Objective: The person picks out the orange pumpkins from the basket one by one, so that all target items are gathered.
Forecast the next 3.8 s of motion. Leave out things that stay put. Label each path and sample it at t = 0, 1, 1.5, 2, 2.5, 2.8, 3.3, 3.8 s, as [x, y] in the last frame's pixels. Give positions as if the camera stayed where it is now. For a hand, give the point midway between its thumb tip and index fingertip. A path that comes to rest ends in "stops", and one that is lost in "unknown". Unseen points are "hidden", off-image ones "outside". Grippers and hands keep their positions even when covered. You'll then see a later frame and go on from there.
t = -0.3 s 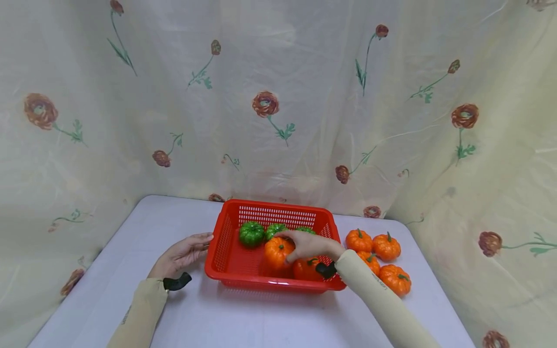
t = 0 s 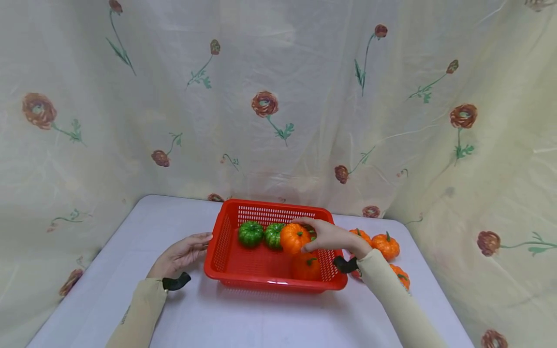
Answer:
small orange pumpkin: [294, 239] [371, 237] [406, 247] [416, 261] [415, 268] stops
right hand: [301, 232] [373, 231] [404, 239] [415, 251] [414, 258] [412, 257] [412, 257] [414, 248]

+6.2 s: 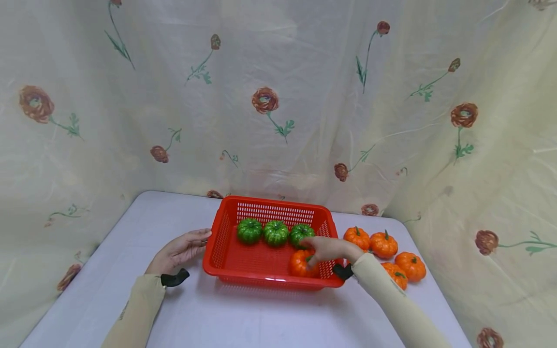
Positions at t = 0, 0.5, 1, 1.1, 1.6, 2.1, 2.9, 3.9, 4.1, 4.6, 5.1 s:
small orange pumpkin: [304, 264] [302, 264] [302, 264] [302, 264] [298, 260] [295, 253] [327, 242] [365, 274] [366, 285] [366, 291] [366, 291]
right hand: [306, 250] [305, 255] [308, 259] [308, 258] [302, 251] [301, 243] [334, 234] [371, 264] [370, 275] [370, 280] [371, 282]

